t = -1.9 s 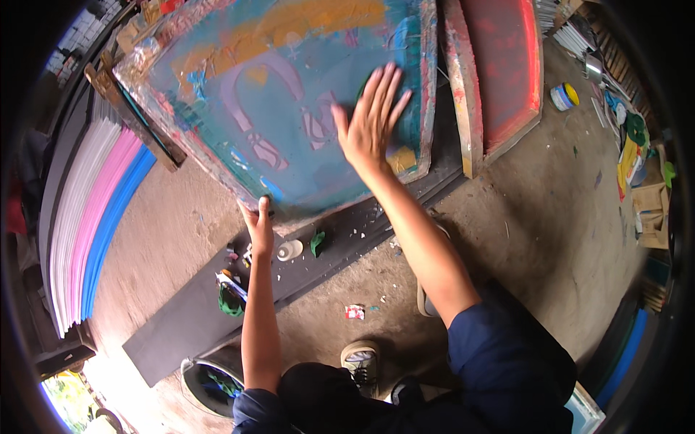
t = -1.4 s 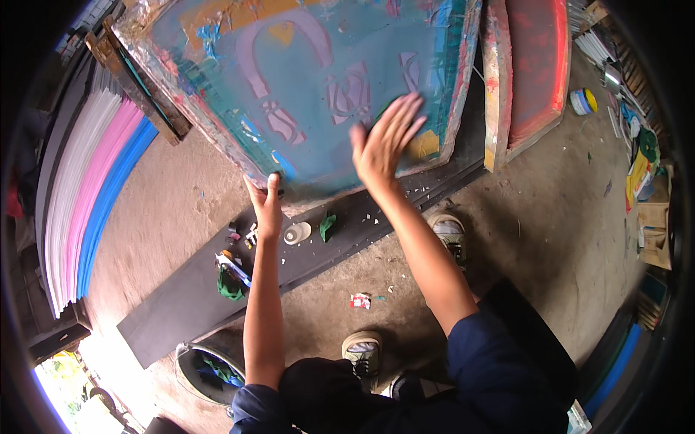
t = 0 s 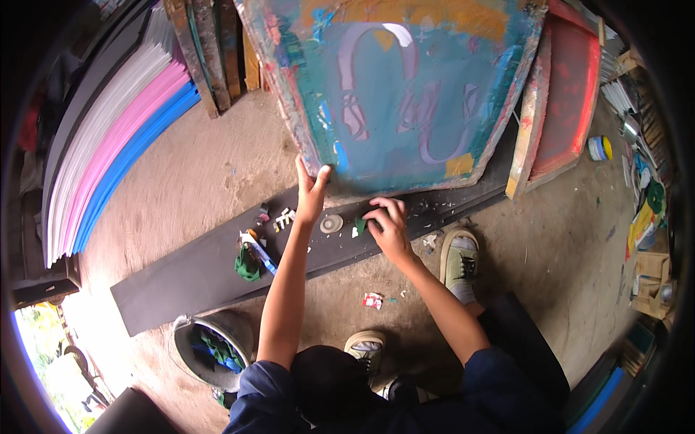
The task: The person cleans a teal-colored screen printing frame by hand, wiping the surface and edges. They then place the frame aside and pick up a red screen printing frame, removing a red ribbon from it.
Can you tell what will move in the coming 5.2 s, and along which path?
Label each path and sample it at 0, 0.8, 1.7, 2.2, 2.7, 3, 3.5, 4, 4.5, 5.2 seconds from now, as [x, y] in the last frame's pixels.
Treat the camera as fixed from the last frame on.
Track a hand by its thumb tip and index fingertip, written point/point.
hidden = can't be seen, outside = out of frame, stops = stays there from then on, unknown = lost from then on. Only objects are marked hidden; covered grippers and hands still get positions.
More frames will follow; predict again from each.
teal screen printing frame: [396, 76] [365, 69] [362, 68] [360, 71] [373, 82] [376, 80] [380, 79] [382, 77] [378, 78] [388, 78]
small green rag: [362, 226] [458, 72] [474, 58] [462, 101] [450, 84] hidden hidden hidden hidden hidden
left hand: [327, 166]/[310, 147] [313, 169]/[295, 152] [310, 167]/[298, 152] [311, 169]/[291, 152] [316, 169]/[298, 151] unknown
right hand: [372, 222]/[374, 217] [424, 102]/[457, 76] [404, 80]/[472, 68] [399, 119]/[459, 113] [400, 136]/[442, 100] [415, 179]/[399, 152] [420, 181]/[414, 147] [411, 193]/[413, 160] [403, 173]/[437, 149] [421, 46]/[439, 1]

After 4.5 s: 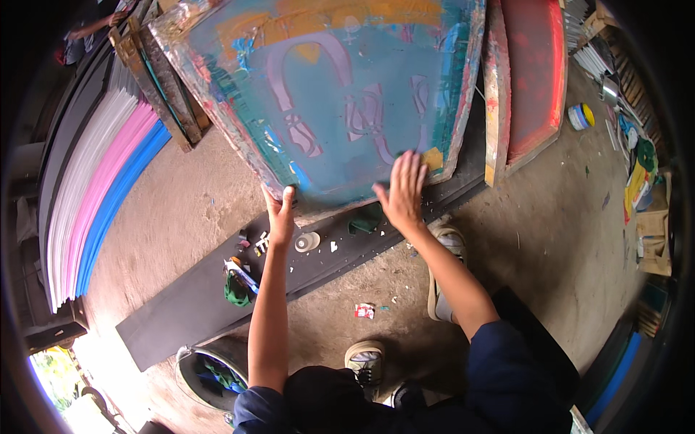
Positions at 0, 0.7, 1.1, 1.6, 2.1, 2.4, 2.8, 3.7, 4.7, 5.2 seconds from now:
teal screen printing frame: [335, 89] [341, 87] [346, 81] [361, 80] [352, 83] [341, 88] [349, 82] [358, 89] [362, 89] [356, 87]
left hand: [289, 187]/[270, 171] [293, 186]/[276, 171] [295, 185]/[277, 170] [293, 185]/[288, 170] [289, 187]/[290, 173] [245, 151]/[263, 136] [291, 208]/[278, 200] [296, 216]/[287, 202] [228, 282]/[229, 277] [189, 122]/[178, 108]
right hand: [374, 181]/[405, 151] [361, 49]/outside [332, 152]/[306, 114] [359, 191]/[324, 186] [347, 203]/[342, 173] [381, 51]/[434, 20] [366, 210]/[346, 194] [306, 202]/[303, 195] [272, 237]/[275, 235] outside

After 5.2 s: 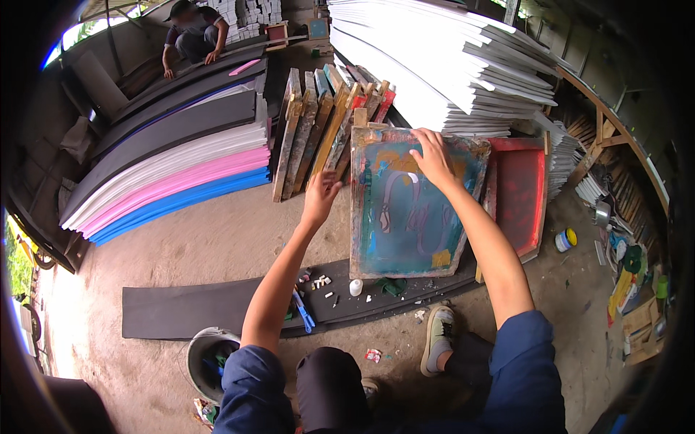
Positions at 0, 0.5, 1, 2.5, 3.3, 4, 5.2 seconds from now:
left hand: [339, 184]/[334, 173] [355, 148]/[359, 128] [355, 147]/[356, 128] [362, 145]/[359, 127] [374, 143]/[374, 134] [362, 158]/[354, 158] [341, 155]/[333, 154]
right hand: [412, 150]/[413, 134] [376, 143]/[382, 136] [375, 145]/[378, 142] [383, 154]/[385, 153] [383, 136]/[381, 131] [384, 143]/[385, 130] [391, 144]/[391, 136]

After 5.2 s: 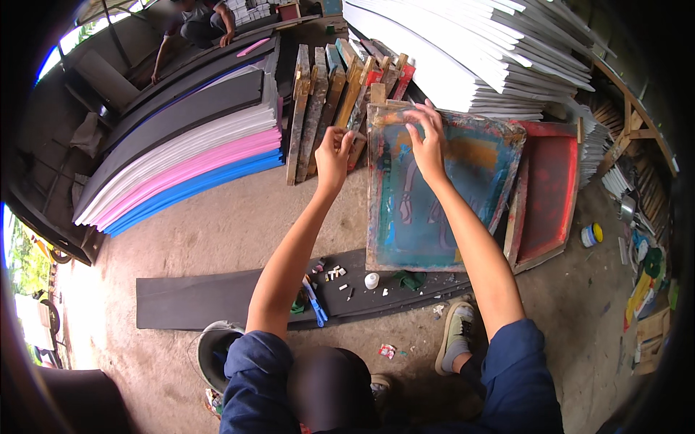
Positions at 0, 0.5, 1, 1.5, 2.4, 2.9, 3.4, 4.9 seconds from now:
pink paint-stained tape strip: hidden hidden [391, 118] [425, 120] [467, 194] [387, 231] hidden [455, 328]
left hand: [352, 136]/[342, 135] [335, 214]/[325, 207] [371, 127]/[357, 106] [375, 124]/[369, 101] [364, 157]/[357, 131] [391, 244]/[382, 236] [363, 269]/[355, 265] [334, 284]/[330, 279]
right hand: [410, 123]/[409, 114] [382, 118]/[383, 109] [396, 124]/[400, 121] [426, 126]/[431, 128] [476, 186]/[480, 179] [397, 259]/[394, 240] [458, 254]/[459, 238] [385, 251]/[379, 247]

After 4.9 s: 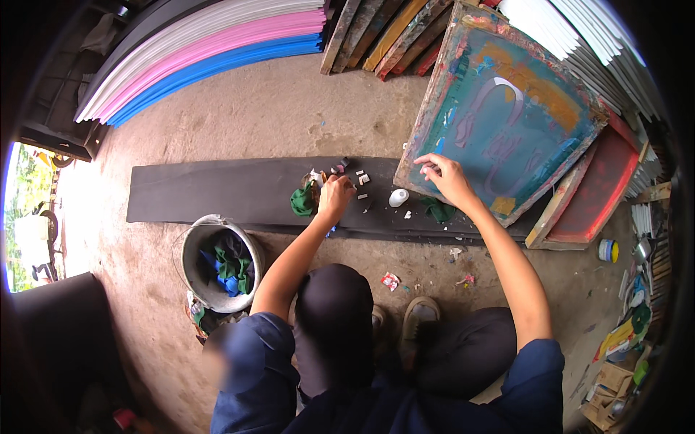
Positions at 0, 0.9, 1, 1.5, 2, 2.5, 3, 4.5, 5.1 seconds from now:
blue utility knife: [331, 229] [331, 229] [331, 229] [331, 229] [331, 229] [331, 229] [331, 229] [537, 91] [514, 70]
left hand: [352, 192]/[349, 185] [371, 107]/[367, 91] [396, 75]/[391, 57] [463, 23]/[465, 5] [468, 38]/[472, 24] [465, 45]/[474, 37] [303, 216]/[299, 210] [488, 35]/[493, 25] [482, 27]/[477, 19]
right hand: [426, 170]/[419, 163] [481, 81]/[484, 61] [484, 49]/[488, 26] [493, 33]/[495, 24] [496, 46]/[497, 43] [513, 77]/[515, 64] [342, 205]/[344, 197] [495, 102]/[514, 79] [477, 85]/[497, 62]

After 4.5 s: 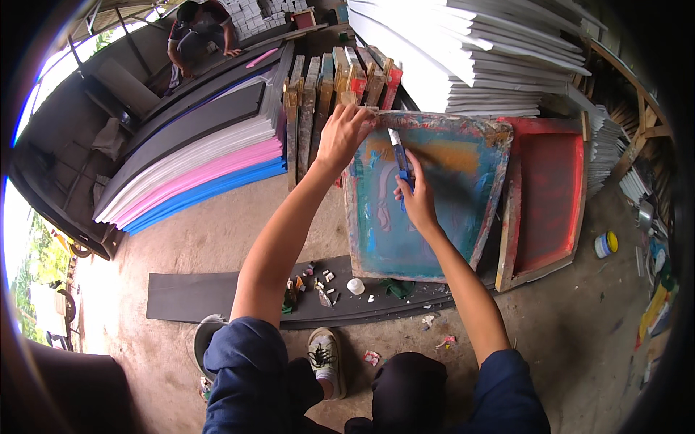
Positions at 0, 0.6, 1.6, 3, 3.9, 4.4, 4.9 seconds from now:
teal screen printing frame: [426, 195] [427, 193] [430, 190] [430, 190] [406, 197] [399, 195] [401, 193]
dark green rag: [396, 289] [396, 289] [396, 289] [416, 260] [451, 213] [471, 183] [469, 218]
blue utility knife: [401, 161] [379, 156] [328, 279] [342, 298] stops
left hand: [369, 128]/[370, 118] [361, 125]/[356, 120] [296, 274]/[292, 277] [330, 249]/[330, 251] [336, 210]/[340, 207] [334, 211]/[344, 215] [334, 212]/[342, 218]
right hand: [399, 180]/[407, 152] [379, 174]/[386, 147] [331, 284]/[332, 273] [424, 261]/[428, 258] [434, 226]/[445, 203] [447, 212]/[471, 186] [443, 232]/[467, 211]

